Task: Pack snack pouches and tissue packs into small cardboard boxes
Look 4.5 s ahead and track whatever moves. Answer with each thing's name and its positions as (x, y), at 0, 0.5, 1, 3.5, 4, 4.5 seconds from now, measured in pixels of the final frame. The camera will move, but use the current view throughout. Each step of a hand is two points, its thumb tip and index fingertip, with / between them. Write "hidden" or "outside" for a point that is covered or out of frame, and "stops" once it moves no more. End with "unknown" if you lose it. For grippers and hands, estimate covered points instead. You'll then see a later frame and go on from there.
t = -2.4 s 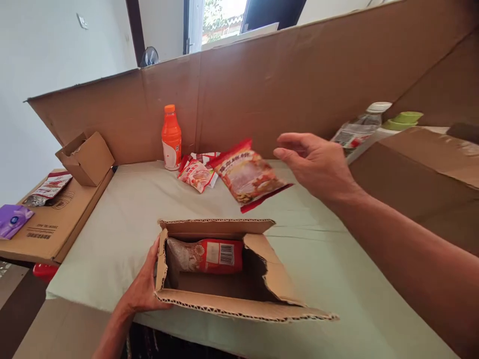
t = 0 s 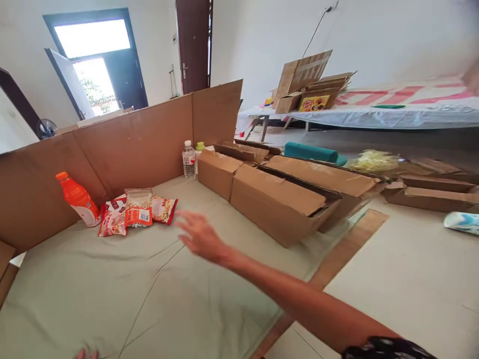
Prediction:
small cardboard box: (278, 204) (238, 264) outside outside (115, 357) hidden

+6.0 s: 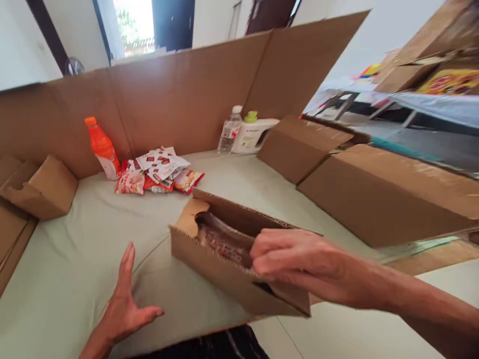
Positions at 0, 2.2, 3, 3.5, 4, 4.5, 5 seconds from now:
small cardboard box: (236, 254) hidden (4, 247) stops
small cardboard box: (389, 194) (389, 194) (381, 205) (177, 298) (183, 282) (184, 280) (181, 283)
purple tissue pack: hidden hidden hidden (195, 291) (199, 286) (199, 266) (194, 270)
right hand: (258, 265)/(260, 282) (254, 180)/(246, 178) (377, 178)/(374, 184) (231, 329)/(234, 338) (215, 301)/(177, 271) (204, 265)/(183, 245) (218, 284)/(181, 263)

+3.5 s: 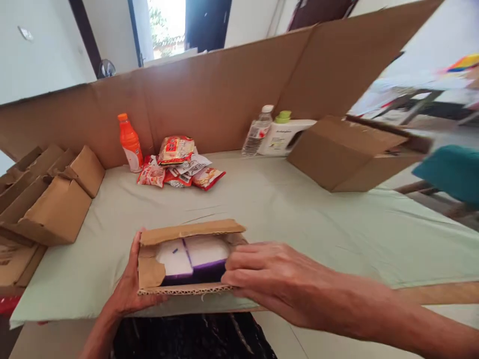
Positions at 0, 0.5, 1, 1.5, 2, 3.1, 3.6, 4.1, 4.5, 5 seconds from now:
small cardboard box: (191, 259) (196, 256) (197, 253) (194, 257) (196, 260) (196, 253) (199, 253) (202, 253) (196, 256) (200, 252)
purple tissue pack: (207, 255) (210, 259) (213, 240) (208, 244) (207, 245) (258, 162) (224, 155) (213, 159) stops
purple tissue pack: (174, 261) (174, 261) (174, 261) (174, 261) (174, 261) (174, 261) (174, 261) (174, 261) (172, 252) (241, 134)
left hand: (166, 297)/(137, 232) (162, 303)/(138, 241) (162, 299)/(137, 236) (154, 283)/(132, 235) (161, 288)/(134, 233) (157, 297)/(136, 239) unknown
right hand: (237, 282)/(238, 295) (225, 272)/(191, 245) (218, 239)/(200, 222) (229, 258)/(196, 237) (220, 248)/(211, 243) (272, 152)/(279, 151) (222, 157)/(224, 159) (222, 214)/(213, 214) (186, 258)/(164, 244) (246, 135)/(242, 136)

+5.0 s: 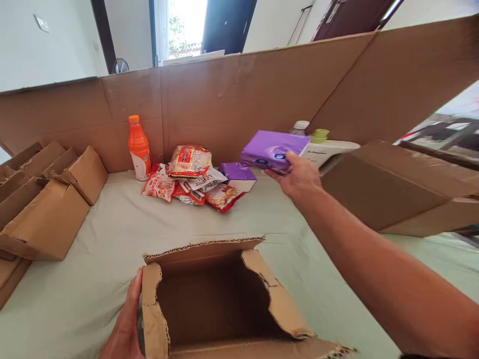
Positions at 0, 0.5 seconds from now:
small cardboard box: (221, 304) (153, 252)
purple tissue pack: (275, 151) (265, 167)
left hand: (170, 337)/(138, 272) (131, 295)/(91, 254)
right hand: (281, 152)/(275, 152) (257, 203)/(253, 204)

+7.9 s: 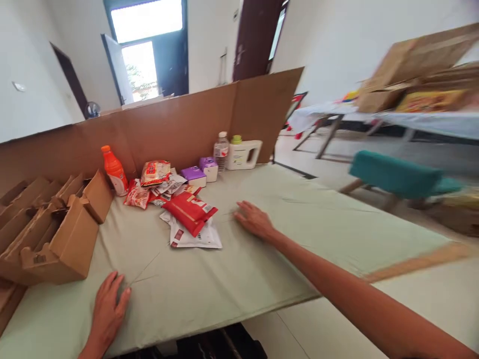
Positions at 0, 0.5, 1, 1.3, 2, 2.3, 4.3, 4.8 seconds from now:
small cardboard box: (64, 242) (64, 242) (107, 253) (134, 269) (132, 269) (139, 278) hidden (153, 275)
red snack pouch: (189, 211) (189, 211) (189, 211) (183, 217) (167, 199) (78, 234) hidden (143, 277)
white pouches with brown squares: (195, 234) (195, 234) (195, 234) (195, 234) (195, 234) hidden (188, 216) (188, 223)
left hand: (129, 290)/(128, 278) (66, 265)/(44, 256) (71, 281)/(79, 280) (81, 304)/(90, 301) (109, 310)/(124, 298) (106, 302)/(112, 304) unknown

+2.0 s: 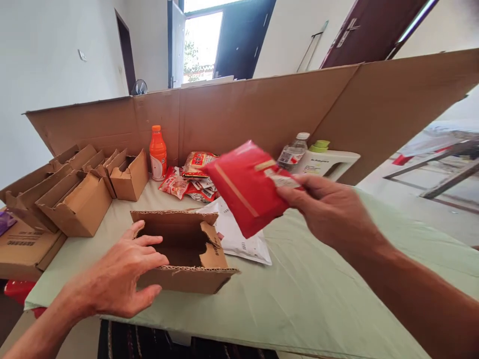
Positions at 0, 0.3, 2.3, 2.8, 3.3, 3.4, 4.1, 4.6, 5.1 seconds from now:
small cardboard box: (182, 251) (184, 262) hidden (194, 262) (196, 264) (194, 266) (200, 278) (202, 266) (198, 255)
red snack pouch: (251, 186) (166, 198) hidden (185, 262) (188, 267) (189, 272) (185, 276) (188, 271) (184, 261)
white pouches with brown squares: (241, 239) hidden (233, 213) (228, 220) (303, 146) (283, 171) (175, 254) (176, 250) (191, 245)
left hand: (150, 282)/(166, 275) (145, 272)/(150, 276) unknown
right hand: (272, 187)/(275, 194) (198, 217)/(211, 223) (233, 208)/(238, 211) (232, 221)/(233, 218) (305, 191)/(261, 169) (275, 197)/(254, 185) (195, 254)/(194, 263) (196, 253)/(190, 253) (243, 259)/(230, 263)

